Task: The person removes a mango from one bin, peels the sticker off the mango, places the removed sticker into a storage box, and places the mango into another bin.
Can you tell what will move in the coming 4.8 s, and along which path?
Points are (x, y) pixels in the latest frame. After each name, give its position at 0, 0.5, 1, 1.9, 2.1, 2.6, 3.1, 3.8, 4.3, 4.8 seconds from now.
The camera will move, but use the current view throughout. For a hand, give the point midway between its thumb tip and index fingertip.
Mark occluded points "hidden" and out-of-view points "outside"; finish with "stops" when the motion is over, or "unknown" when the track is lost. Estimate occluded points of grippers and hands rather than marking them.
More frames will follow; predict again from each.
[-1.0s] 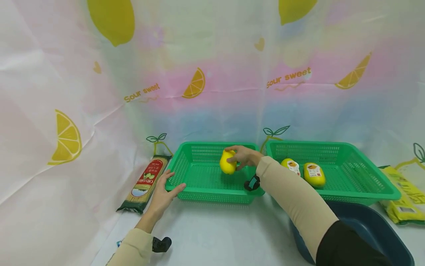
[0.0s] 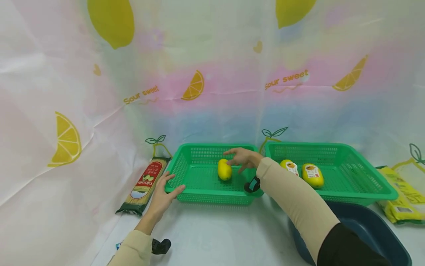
yellow mango: (224, 170) (236, 170) stops
left hand: (175, 180) (175, 180) (190, 186) (287, 191) (288, 190) (286, 182) stops
right hand: (222, 159) (239, 146) (283, 139) (300, 142) (296, 143) (291, 145) (291, 147) (285, 152) (282, 159) (282, 164)

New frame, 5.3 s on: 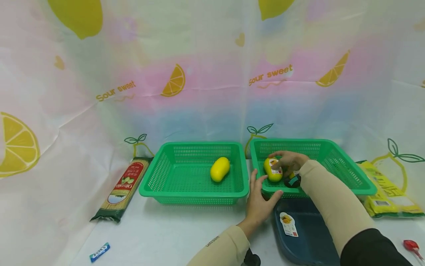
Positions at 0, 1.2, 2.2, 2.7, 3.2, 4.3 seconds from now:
yellow mango: (273, 169) (280, 161) (279, 159) (265, 183) (242, 232) (226, 243)
white fruit sticker: (276, 167) (283, 159) (283, 157) (271, 180) (248, 230) (230, 240)
left hand: (271, 183) (271, 182) (267, 184) (255, 223) (219, 224) (220, 233)
right hand: (267, 163) (273, 154) (273, 149) (260, 170) (235, 216) (221, 229)

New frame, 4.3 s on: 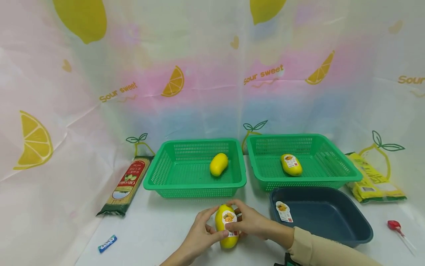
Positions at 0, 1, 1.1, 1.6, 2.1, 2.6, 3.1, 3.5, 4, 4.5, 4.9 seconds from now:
left hand: (221, 220) (224, 219) (225, 218) (227, 218) stops
right hand: (222, 217) (223, 216) (223, 216) (225, 216) (226, 214) (229, 215) (230, 219) stops

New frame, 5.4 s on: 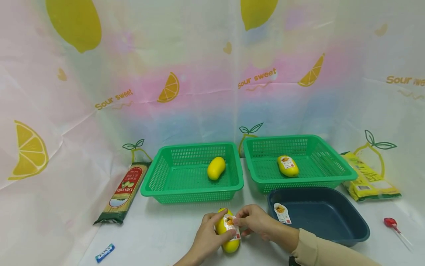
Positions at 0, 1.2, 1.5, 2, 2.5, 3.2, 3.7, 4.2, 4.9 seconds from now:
white fruit sticker: (232, 227) (233, 228) (234, 229) (233, 229) (235, 226) (245, 211) (286, 191) (300, 195) (302, 203)
left hand: (229, 221) (229, 228) stops
right hand: (231, 225) (233, 225) (234, 225) (235, 228) (234, 221) (246, 207) (287, 187) (301, 192) (300, 200)

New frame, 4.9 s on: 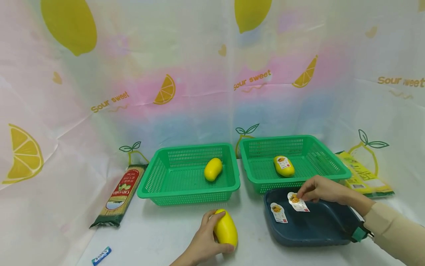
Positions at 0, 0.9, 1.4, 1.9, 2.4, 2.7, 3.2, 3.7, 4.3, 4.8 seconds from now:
yellow mango: (226, 230) (225, 230) (226, 229) (226, 229) (226, 229) (226, 229) (227, 228) (235, 227) (231, 229) (230, 228)
white fruit sticker: (297, 202) (294, 210) stops
left hand: (227, 230) (226, 230) (226, 229) (227, 229) (227, 229) (227, 229) (227, 225) (231, 223) (223, 224) (203, 215)
right hand: (296, 199) (291, 207) (294, 210) (297, 212) (297, 213) (298, 215) (273, 203) (236, 215) (226, 223) (224, 224)

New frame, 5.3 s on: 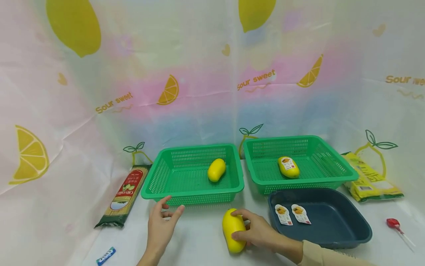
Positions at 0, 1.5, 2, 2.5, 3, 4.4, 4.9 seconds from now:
yellow mango: (234, 231) (234, 231) (236, 227) (237, 218) (236, 191) (203, 140) (195, 137)
left hand: (174, 201) (156, 185) stops
right hand: (228, 227) (230, 226) (231, 222) (234, 211) (232, 184) (197, 135) (188, 132)

